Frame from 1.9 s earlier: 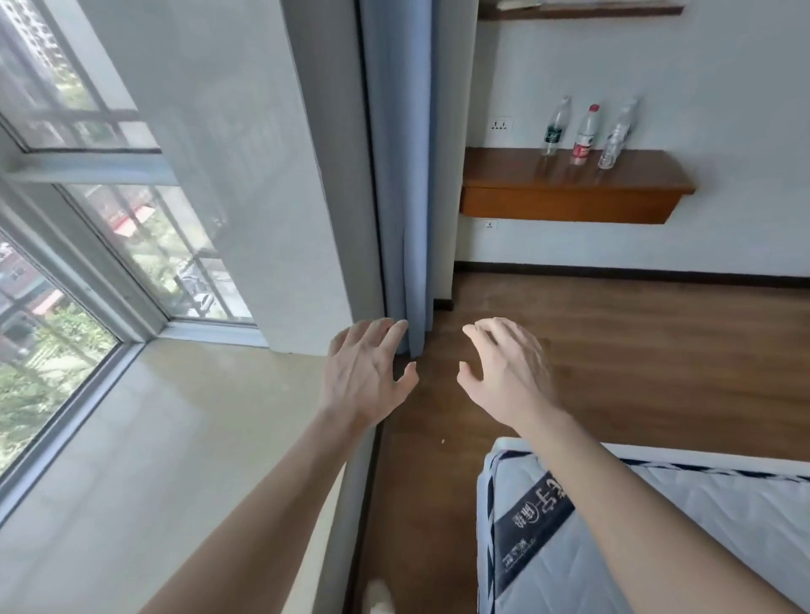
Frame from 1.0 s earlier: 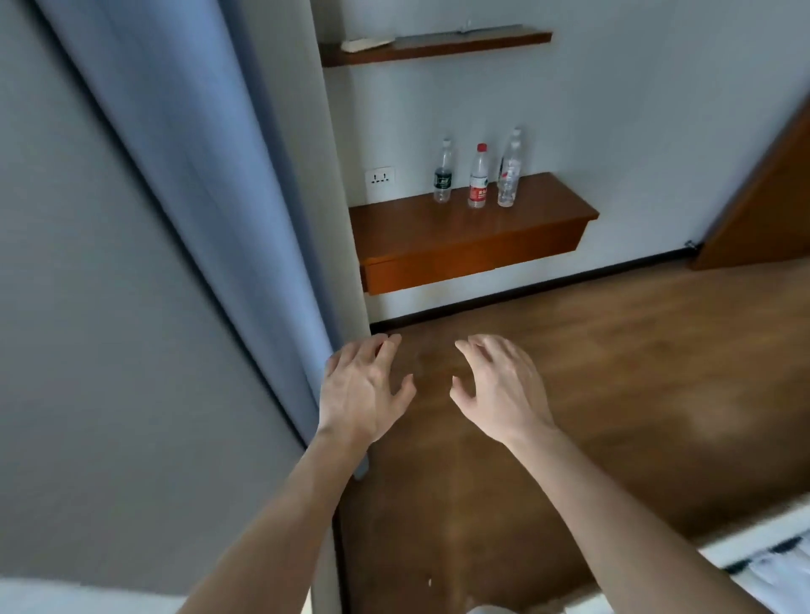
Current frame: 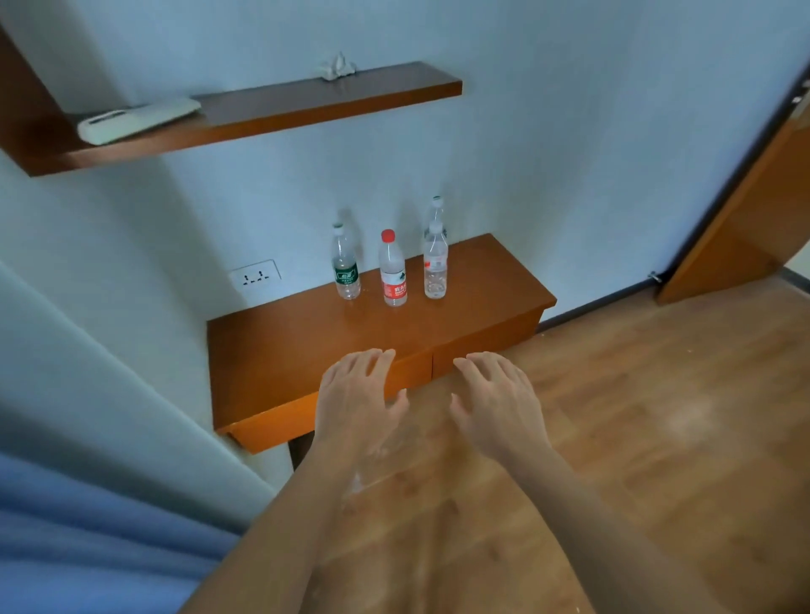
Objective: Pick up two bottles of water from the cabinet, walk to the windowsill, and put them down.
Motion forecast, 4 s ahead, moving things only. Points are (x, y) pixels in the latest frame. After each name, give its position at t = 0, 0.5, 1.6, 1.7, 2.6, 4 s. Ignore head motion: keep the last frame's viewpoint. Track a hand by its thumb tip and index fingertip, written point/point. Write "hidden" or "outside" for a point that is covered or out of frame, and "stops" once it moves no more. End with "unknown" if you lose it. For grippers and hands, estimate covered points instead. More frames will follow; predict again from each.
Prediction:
red-capped bottle with red label: (392, 270) (392, 270) (392, 264) (394, 261) (358, 224) outside
clear bottle with plain white cap: (435, 263) (435, 263) (433, 258) (432, 258) (403, 208) (403, 589)
left hand: (406, 385)/(390, 349) (408, 298)/(394, 275) (411, 264)/(384, 248) (415, 258)/(388, 250) (374, 210)/(353, 204) outside
right hand: (449, 396)/(459, 365) (449, 305)/(457, 284) (415, 255)/(429, 242) (415, 257)/(428, 243) (385, 204)/(396, 182) (467, 612)/outside

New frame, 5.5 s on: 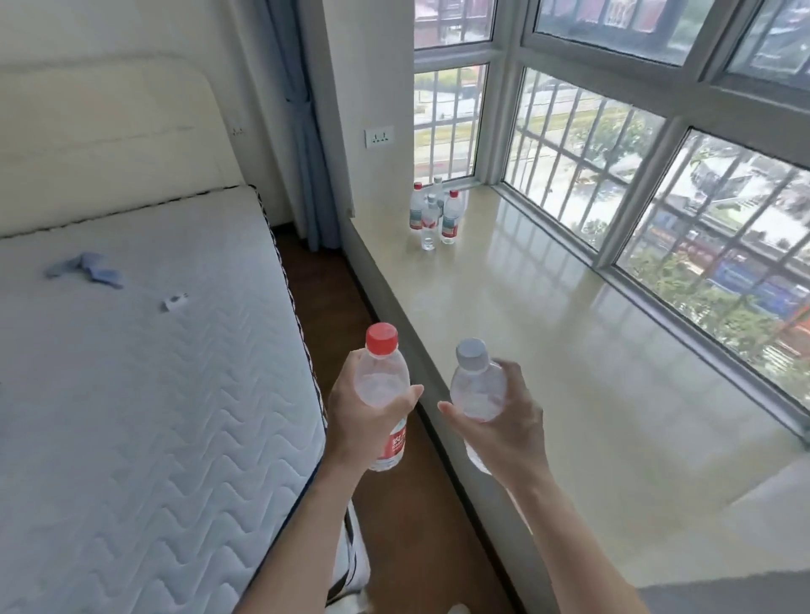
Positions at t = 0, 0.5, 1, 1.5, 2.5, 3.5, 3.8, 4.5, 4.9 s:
red-capped bottle with red label: (382, 396) (354, 301) (286, 196) (287, 156) (391, 94) (461, 192) (468, 204) (465, 219) (467, 222)
clear bottle with plain white cap: (478, 403) (430, 305) (348, 203) (334, 164) (424, 103) (470, 192) (475, 199) (479, 220) (479, 224)
left hand: (420, 391)/(386, 360) (379, 321)/(349, 299) (320, 226)/(296, 215) (318, 195)/(299, 181) (405, 136)/(400, 125) (466, 226)/(467, 221) (474, 234)/(478, 227) (464, 251)/(467, 246) (466, 253)/(469, 250)
right hand: (438, 409)/(480, 371) (402, 336)/(428, 302) (342, 238)/(362, 213) (334, 204)/(352, 183) (421, 143)/(440, 137) (467, 235)/(482, 239) (473, 236)/(489, 241) (469, 258)/(485, 260) (469, 258)/(484, 264)

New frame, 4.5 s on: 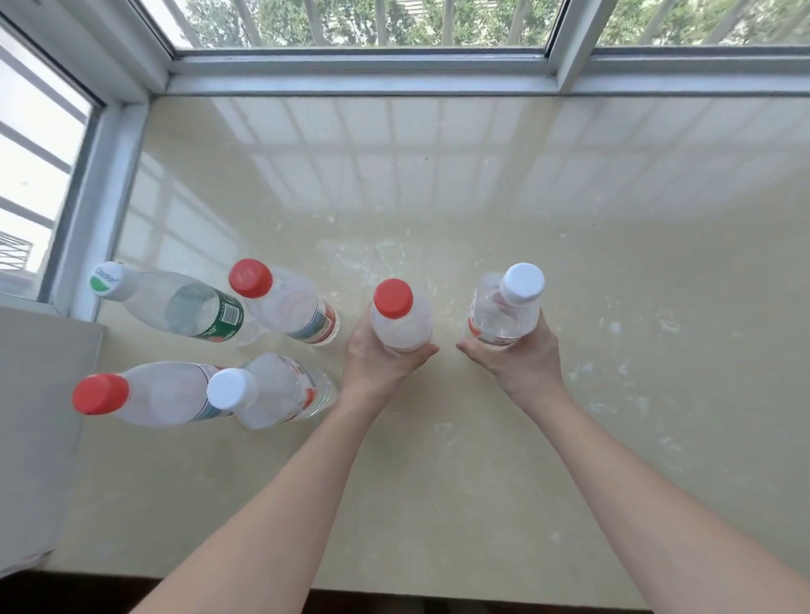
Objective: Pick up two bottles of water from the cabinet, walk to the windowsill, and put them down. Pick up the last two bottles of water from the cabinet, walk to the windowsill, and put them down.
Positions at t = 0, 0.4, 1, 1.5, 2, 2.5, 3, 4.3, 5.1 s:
red-capped bottle with red label: (401, 318) (411, 313) (419, 334) (419, 334) (419, 334) (419, 334) hidden hidden hidden
clear bottle with plain white cap: (504, 308) (504, 308) (518, 326) (518, 326) (518, 326) (518, 326) hidden hidden hidden
left hand: (437, 347)/(407, 317) (444, 345)/(415, 316) (427, 399)/(377, 347) (469, 512)/(404, 360) unknown
right hand: (462, 345)/(490, 308) (456, 339)/(493, 314) (507, 381)/(534, 330) (681, 406)/(695, 323) unknown

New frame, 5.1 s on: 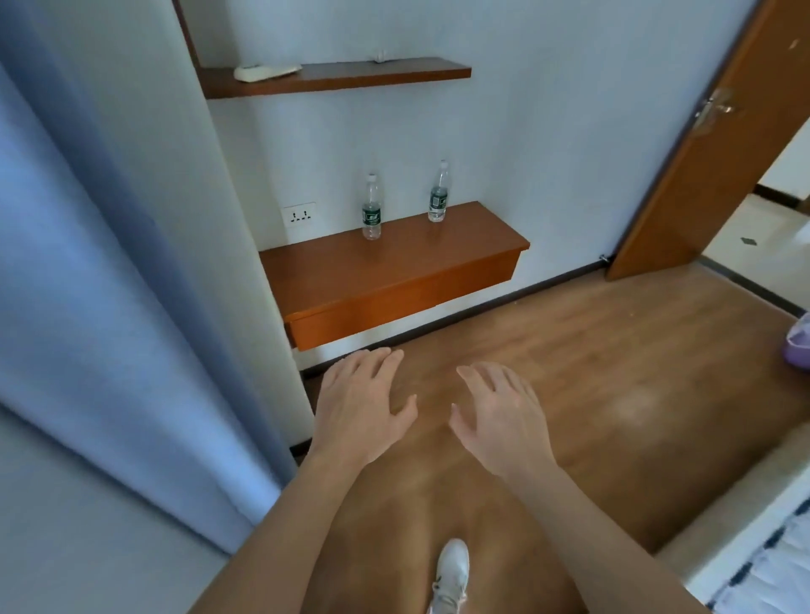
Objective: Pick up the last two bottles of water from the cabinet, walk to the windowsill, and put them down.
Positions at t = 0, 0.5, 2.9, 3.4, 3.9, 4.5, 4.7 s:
green-label Cestbon bottle: (371, 208) (371, 208) hidden (390, 179) (394, 147) (374, 184) (395, 209)
green-label Cestbon bottle: (439, 192) (439, 192) hidden (441, 180) (432, 152) (388, 170) (385, 192)
left hand: (419, 392)/(400, 348) (463, 269)/(447, 247) unknown
right hand: (454, 410)/(464, 377) (492, 281)/(500, 260) unknown

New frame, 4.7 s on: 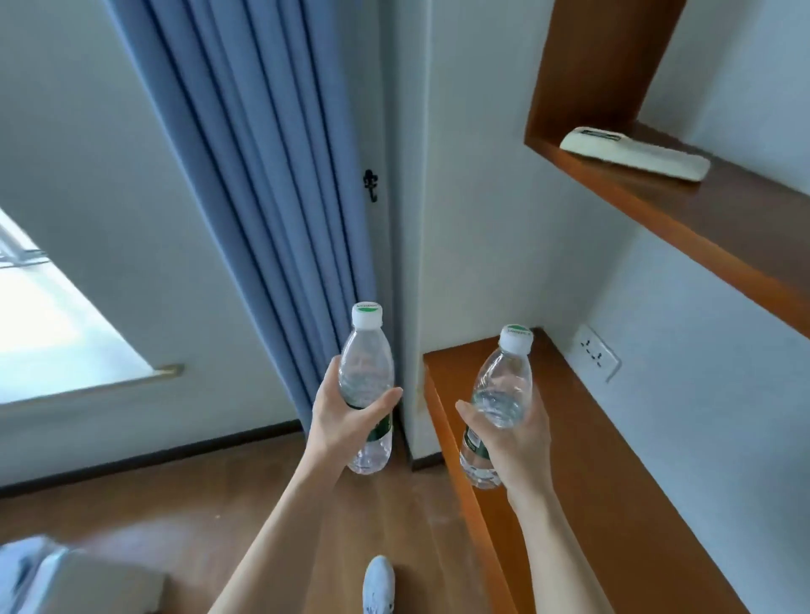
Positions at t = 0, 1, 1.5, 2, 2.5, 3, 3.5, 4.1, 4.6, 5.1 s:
green-label Cestbon bottle: (367, 387) outside outside outside outside outside outside outside outside outside
green-label Cestbon bottle: (497, 406) (7, 404) outside outside outside outside outside outside outside outside
left hand: (401, 396)/(378, 367) outside outside outside outside outside outside outside outside outside
right hand: (456, 408)/(491, 380) outside outside outside outside outside outside outside outside outside

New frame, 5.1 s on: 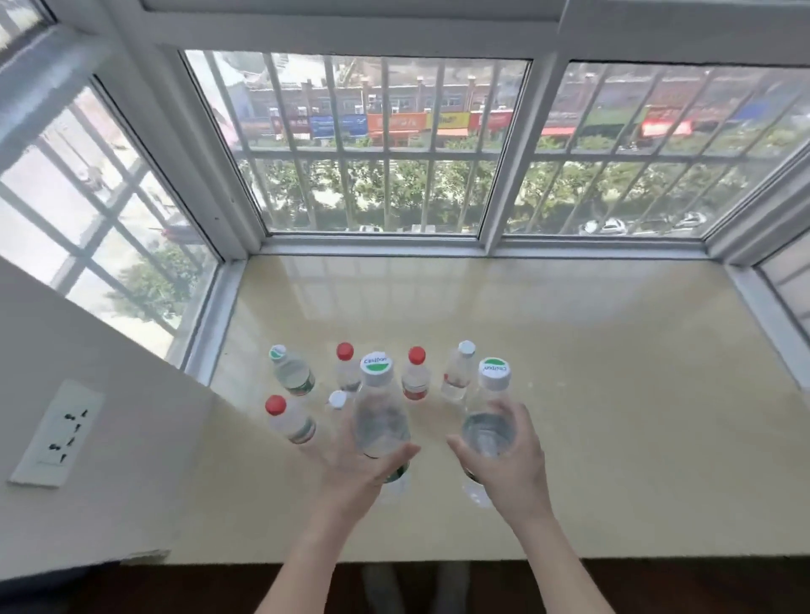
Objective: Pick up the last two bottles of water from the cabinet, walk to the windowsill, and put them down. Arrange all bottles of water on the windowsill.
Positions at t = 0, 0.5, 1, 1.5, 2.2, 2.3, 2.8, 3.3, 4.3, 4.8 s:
green-label Cestbon bottle: (381, 420) (412, 404) (422, 410) (417, 419) (421, 418) (421, 418) (421, 417) (421, 418) (412, 418) (412, 418)
green-label Cestbon bottle: (487, 428) (472, 411) (462, 406) (466, 421) (462, 420) (461, 422) (462, 419) (464, 420) (452, 420) (452, 420)
left hand: (421, 446)/(389, 401) (433, 437)/(410, 409) (439, 433)/(415, 404) (426, 445)/(406, 412) (428, 443)/(408, 414) (428, 445)/(407, 410) (423, 444)/(413, 419) (423, 447)/(413, 423) (284, 482)/(263, 452) (294, 428)/(282, 400)
right hand: (445, 448)/(481, 410) (450, 440)/(472, 419) (443, 421)/(465, 402) (461, 449)/(480, 414) (442, 443)/(465, 419) (442, 447)/(465, 417) (452, 446)/(462, 424) (453, 448)/(464, 430) (351, 477)/(373, 437) (339, 439)/(336, 391)

